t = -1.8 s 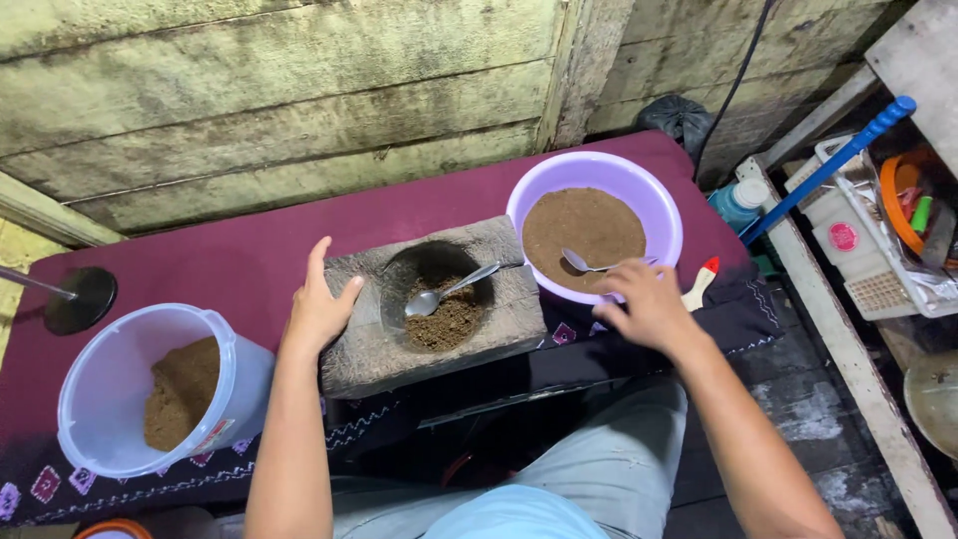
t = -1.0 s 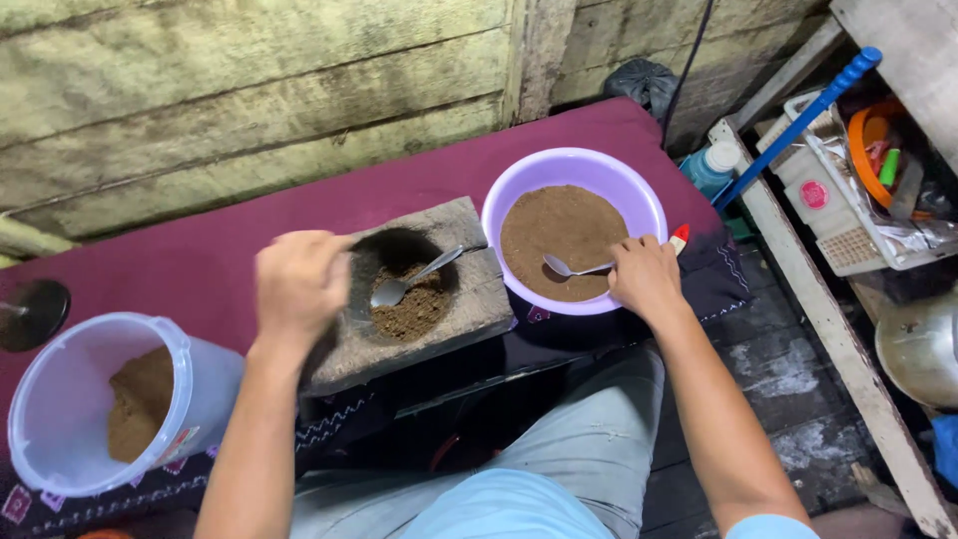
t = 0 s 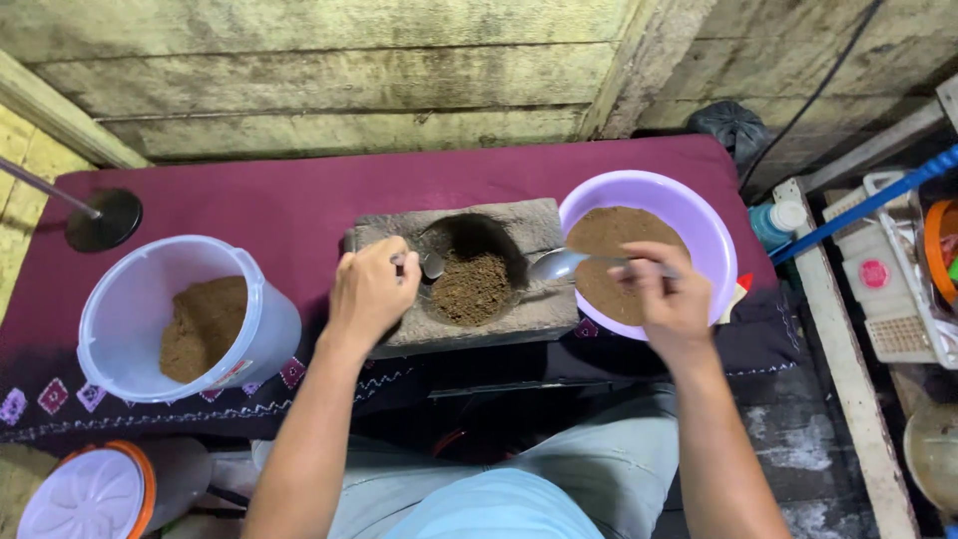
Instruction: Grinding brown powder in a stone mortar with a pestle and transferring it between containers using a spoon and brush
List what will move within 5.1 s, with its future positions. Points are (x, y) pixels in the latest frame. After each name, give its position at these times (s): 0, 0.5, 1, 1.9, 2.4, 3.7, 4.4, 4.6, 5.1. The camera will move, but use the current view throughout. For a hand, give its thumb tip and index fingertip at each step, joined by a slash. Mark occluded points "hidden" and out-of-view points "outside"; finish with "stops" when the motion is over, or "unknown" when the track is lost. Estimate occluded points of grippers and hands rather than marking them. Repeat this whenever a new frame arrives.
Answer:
metal spoon with broad pale handle: (421, 264) (417, 265) (422, 267) (415, 272) (417, 281) stops
slim shiny metal spoon: (593, 262) (465, 238) (490, 268) (488, 269) (491, 238) (729, 238) (676, 254) (705, 252) (668, 250)
left hand: (414, 257)/(401, 270) (414, 263)/(401, 276) (416, 265)/(404, 278) (372, 260)/(374, 240) (398, 267)/(421, 245) (643, 183)/(634, 179) (608, 257)/(596, 241) (610, 255)/(603, 241) (611, 246)/(612, 236)
right hand: (639, 260)/(627, 251) (505, 249)/(496, 240) (525, 278)/(521, 276) (511, 258)/(504, 270) (532, 215)/(521, 232) (726, 256)/(719, 260) (649, 265)/(646, 258) (688, 290)/(680, 278) (646, 263)/(643, 262)

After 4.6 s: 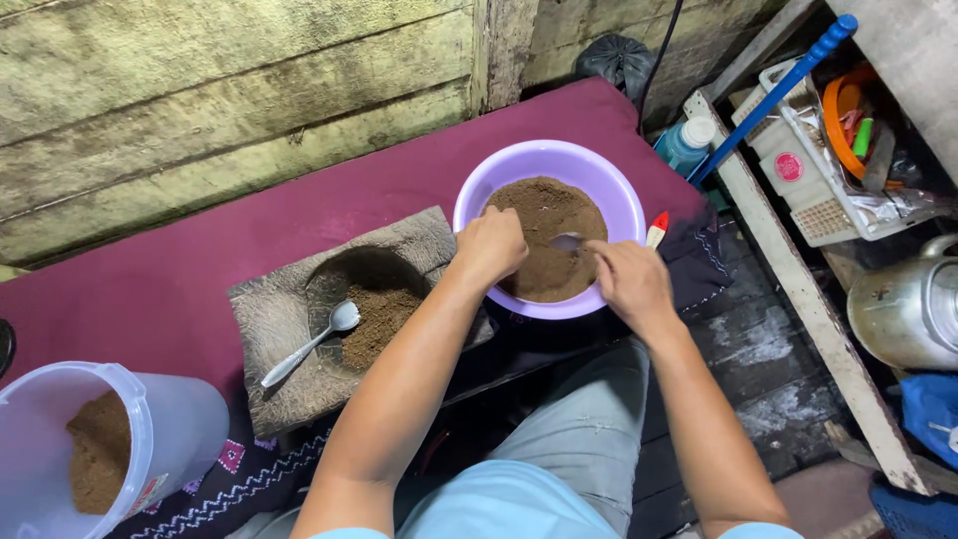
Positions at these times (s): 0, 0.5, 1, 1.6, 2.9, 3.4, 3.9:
slim shiny metal spoon: (576, 243) (553, 236) (529, 213) (593, 202) (577, 247) (574, 197) (582, 252)
left hand: (514, 243)/(506, 228) (509, 237)/(510, 223) (507, 223)/(518, 213) (515, 220)/(523, 209) (523, 212)/(527, 208) stops
right hand: (597, 257)/(588, 247) (555, 236)/(553, 235) (538, 204)/(527, 199) (605, 217)/(601, 210) (573, 251)/(577, 254) (582, 204)/(582, 205) (582, 261)/(573, 248)

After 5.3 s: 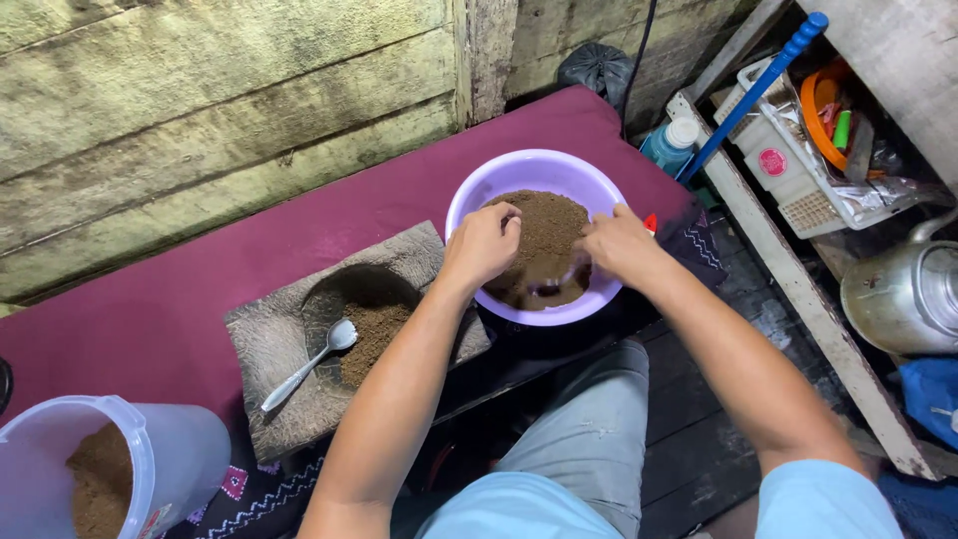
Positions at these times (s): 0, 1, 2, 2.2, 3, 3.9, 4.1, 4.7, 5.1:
metal spoon with broad pale handle: (311, 364) (311, 364) (311, 364) (311, 364) (311, 364) (284, 338) (286, 337) (299, 354) (293, 346)
slim shiny metal spoon: (578, 258) (561, 227) (575, 243) (573, 241) (592, 247) (366, 290) (347, 325) (387, 315) (363, 321)
left hand: (514, 220)/(520, 218) (515, 219)/(520, 217) (516, 220)/(520, 228) (508, 203)/(507, 226) (272, 448)/(273, 465) (244, 339)/(245, 349) (250, 343)/(251, 351) (266, 346)/(268, 358) (261, 347)/(263, 356)
right hand: (583, 251)/(587, 259) (574, 234)/(578, 236) (594, 255)/(598, 256) (591, 256)/(592, 259) (635, 249)/(621, 243) (400, 298)/(384, 287) (372, 328)/(363, 321) (412, 323)/(402, 314) (390, 332)/(379, 324)

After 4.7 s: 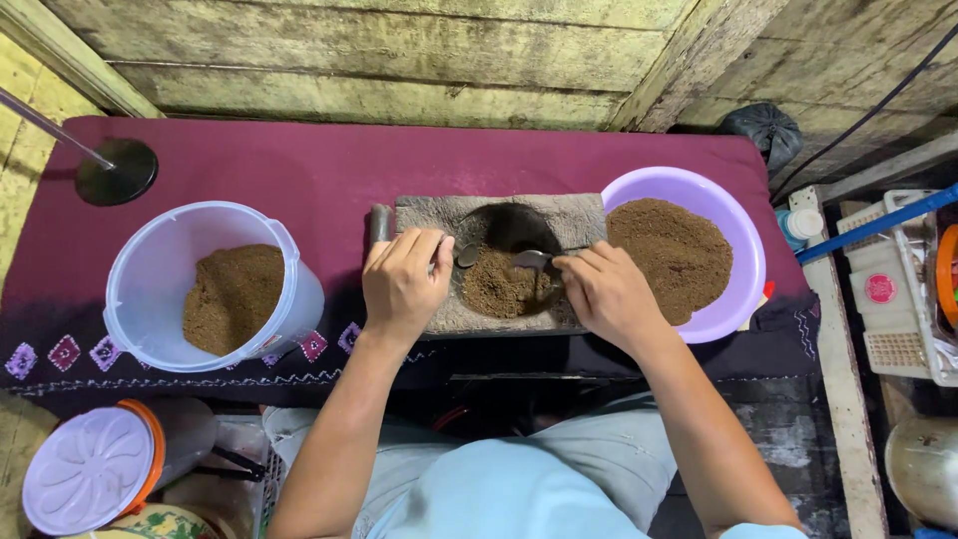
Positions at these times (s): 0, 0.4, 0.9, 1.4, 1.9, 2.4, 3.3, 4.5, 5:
slim shiny metal spoon: (542, 260) (521, 256) (495, 313) (551, 267) (547, 303) (561, 266) (596, 236) (724, 253) (685, 283)
left hand: (453, 238)/(443, 249) (451, 236)/(443, 245) (450, 241)/(442, 246) (456, 246)/(447, 252) (448, 242)/(441, 249) (431, 237)/(421, 213) (495, 231)/(551, 214) (626, 220)/(611, 226) (624, 218)/(611, 225)
right hand: (561, 276)/(556, 265) (541, 276)/(534, 265) (517, 332)/(505, 319) (568, 279)/(564, 273) (557, 293)/(548, 298) (583, 253)/(566, 263) (634, 209)/(611, 222) (730, 262)/(731, 252) (693, 309)/(686, 294)

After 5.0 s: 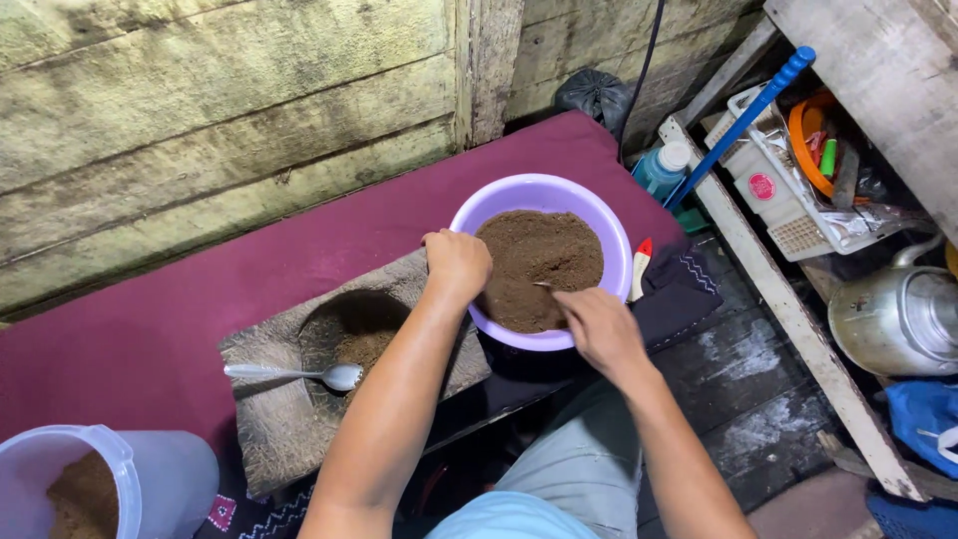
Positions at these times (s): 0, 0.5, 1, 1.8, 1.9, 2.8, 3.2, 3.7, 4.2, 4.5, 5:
slim shiny metal spoon: (548, 287) (553, 241) (554, 310) (523, 255) (524, 274) (538, 291) (544, 298) (574, 241) (516, 243) (531, 302) (576, 250)
right hand: (565, 310)/(554, 297) (571, 263)/(563, 248) (551, 317)/(549, 313) (527, 251)/(517, 242) (529, 275)/(518, 268) (599, 260)/(602, 260) (537, 296)/(543, 302) (594, 227)/(575, 236) (538, 244)/(523, 245) (548, 311)/(538, 313) (591, 275)/(578, 260)

